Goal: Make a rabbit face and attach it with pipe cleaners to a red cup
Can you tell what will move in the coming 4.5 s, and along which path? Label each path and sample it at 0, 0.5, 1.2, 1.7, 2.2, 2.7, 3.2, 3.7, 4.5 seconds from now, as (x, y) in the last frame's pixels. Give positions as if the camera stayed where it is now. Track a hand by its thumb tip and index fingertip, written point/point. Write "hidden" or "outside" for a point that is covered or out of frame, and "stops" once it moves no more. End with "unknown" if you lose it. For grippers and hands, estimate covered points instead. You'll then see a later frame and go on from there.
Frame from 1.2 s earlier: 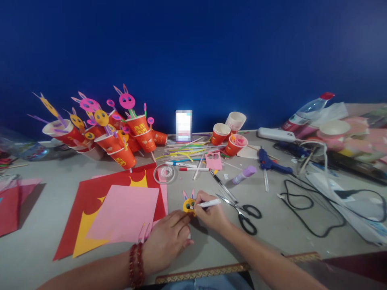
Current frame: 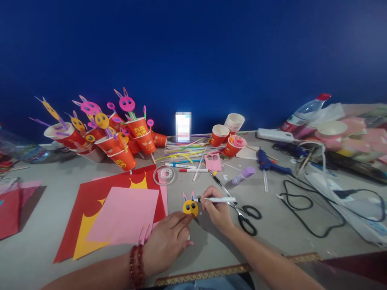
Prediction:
white marker with black tip: (216, 200) (224, 199) (234, 242) (240, 253) (248, 277) (206, 193) (204, 180) (199, 180) (199, 180)
left hand: (193, 241)/(189, 232) (191, 235)/(191, 231) (197, 235)/(193, 239) (205, 251)/(197, 252) outside/(202, 272) (191, 196)/(185, 196) (193, 182)/(188, 179) (192, 172)/(190, 174) (182, 168)/(180, 169)
right hand: (203, 198)/(204, 203) (209, 193)/(210, 197) (215, 231)/(214, 238) (220, 243)/(218, 250) (228, 246)/(223, 265) (211, 227)/(215, 236) stops

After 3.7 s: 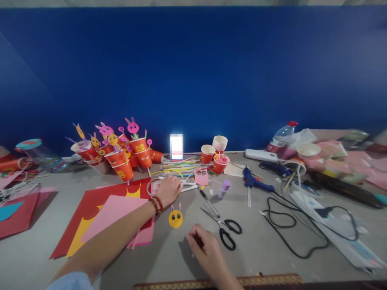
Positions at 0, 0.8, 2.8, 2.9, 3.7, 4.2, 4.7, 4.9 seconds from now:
left hand: (181, 185)/(179, 187) (172, 181)/(171, 182) unknown
right hand: (188, 234)/(194, 245) (188, 234)/(194, 245) (187, 233)/(189, 239) (188, 232)/(187, 238) (190, 230)/(193, 241) (186, 233)/(194, 243) (187, 233)/(192, 242) (189, 230)/(190, 239)

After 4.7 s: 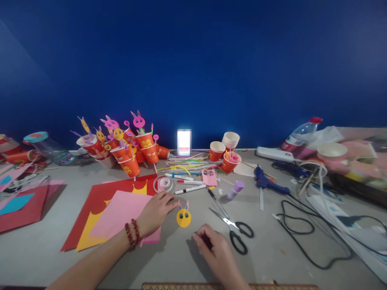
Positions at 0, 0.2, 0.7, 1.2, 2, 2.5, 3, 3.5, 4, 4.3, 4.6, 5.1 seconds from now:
yellow paper rabbit face: (184, 217) (184, 217) (184, 217) (184, 217) (185, 217) (186, 216) (183, 202) (181, 195) stops
pink paper sheet with ear cutouts: (123, 214) (123, 214) (119, 216) (123, 217) (124, 216) (124, 216) (124, 216) (124, 216) (124, 216) (124, 217) (123, 216) (112, 224)
left hand: (169, 207)/(180, 203) (170, 204)/(179, 196) (148, 207)/(155, 199) (143, 221)/(148, 198) (185, 226)/(179, 215) (182, 222)/(182, 214) (182, 209)/(180, 198) (179, 199)/(177, 193) (151, 190)/(151, 193) (144, 202)/(146, 204) (133, 224)/(135, 225) (157, 253)/(165, 236)

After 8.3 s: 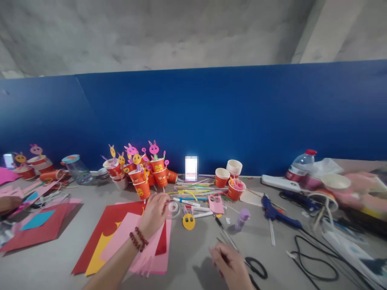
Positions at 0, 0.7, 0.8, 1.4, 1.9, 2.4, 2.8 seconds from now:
red paper cup: (221, 177) (223, 177) (223, 177) (223, 177) (223, 168) (188, 215) (189, 236)
left hand: (168, 203)/(172, 203) (225, 180)/(225, 174) (225, 180)/(225, 175) (224, 180)/(225, 174) (225, 168)/(223, 166) (181, 210)/(180, 215) (181, 224)/(180, 231)
right hand: (209, 245)/(215, 264) (204, 256)/(202, 260) (204, 256)/(201, 259) (202, 256)/(199, 260) (203, 254)/(200, 258) (224, 243)/(219, 241) (243, 263)/(237, 262)

